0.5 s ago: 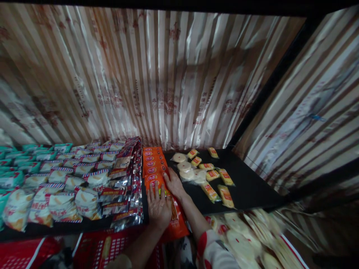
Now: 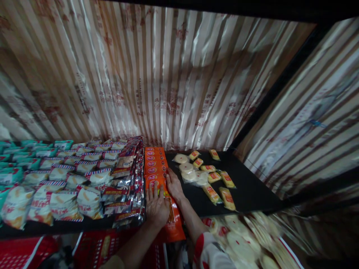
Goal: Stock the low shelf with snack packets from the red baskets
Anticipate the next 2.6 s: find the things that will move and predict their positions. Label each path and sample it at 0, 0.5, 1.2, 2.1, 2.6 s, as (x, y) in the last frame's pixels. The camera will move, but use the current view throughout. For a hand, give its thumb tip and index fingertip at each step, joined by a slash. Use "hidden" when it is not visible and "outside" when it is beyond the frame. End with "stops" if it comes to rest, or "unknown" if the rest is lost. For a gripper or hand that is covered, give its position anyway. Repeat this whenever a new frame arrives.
right hand: (167, 174)/(167, 169) (163, 177)/(164, 170) (145, 169)/(145, 162) (144, 171)/(144, 164) (157, 161)/(160, 154)

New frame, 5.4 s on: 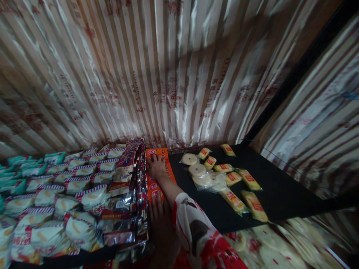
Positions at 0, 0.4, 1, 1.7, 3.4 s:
right hand: (146, 164)/(147, 158) (149, 162)/(148, 161) (165, 171)/(163, 163) (163, 171)/(161, 163) unknown

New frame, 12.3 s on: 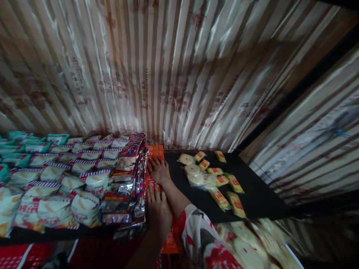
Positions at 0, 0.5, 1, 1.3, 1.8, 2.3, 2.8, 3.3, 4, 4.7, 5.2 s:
left hand: (164, 200)/(162, 190) (162, 200)/(161, 190) (164, 202)/(162, 189) (165, 203)/(162, 189) (166, 202)/(162, 189) (165, 202)/(161, 188) (166, 202)/(161, 189) (166, 201)/(161, 189) (164, 201)/(160, 187) (161, 169)/(155, 165) (158, 175)/(155, 167)
right hand: (149, 165)/(150, 160) (149, 165)/(150, 159) (151, 164)/(151, 157) (172, 173)/(169, 167) (179, 190)/(174, 183) (179, 180)/(174, 171) (179, 177)/(174, 172) (159, 172)/(159, 165) (157, 175)/(157, 166) (161, 173)/(159, 165) (177, 181)/(173, 175)

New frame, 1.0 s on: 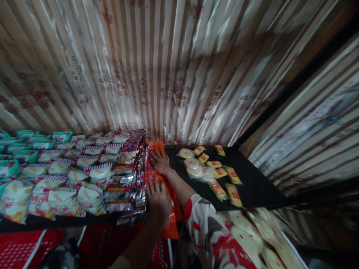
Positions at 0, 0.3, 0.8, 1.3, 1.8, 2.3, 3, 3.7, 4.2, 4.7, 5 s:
left hand: (164, 193)/(162, 182) (165, 194)/(162, 181) (165, 193)/(162, 181) (165, 193)/(161, 180) (166, 193)/(161, 181) (166, 192)/(161, 181) (164, 192)/(160, 180) (161, 163)/(155, 160) (158, 168)/(156, 162) (158, 168)/(158, 160) (166, 186)/(164, 175)
right hand: (151, 159)/(151, 152) (172, 166)/(168, 160) (177, 182)/(173, 176) (178, 172)/(173, 164) (178, 169)/(173, 165) (159, 165)/(159, 160) (157, 168)/(157, 160) (161, 167)/(159, 159) (176, 173)/(173, 168) (176, 174)/(171, 169) (178, 175)/(173, 172)

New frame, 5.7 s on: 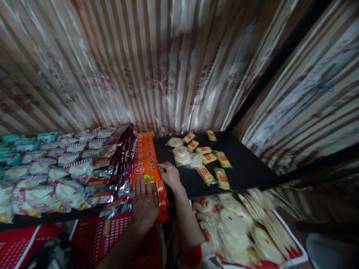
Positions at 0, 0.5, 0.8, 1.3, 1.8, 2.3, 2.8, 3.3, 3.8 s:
left hand: (153, 192)/(149, 179) (153, 191)/(148, 179) (153, 191)/(149, 179) (153, 191)/(149, 179) (153, 187)/(148, 176) (152, 155)/(147, 149) (151, 157)/(146, 150) stops
right hand: (161, 168)/(156, 165) (161, 166)/(158, 163) (160, 167)/(158, 164) (161, 162)/(158, 160) (161, 162)/(157, 160) (160, 162)/(156, 156) (160, 160)/(156, 157) (157, 160)/(155, 154) (157, 160)/(154, 155)

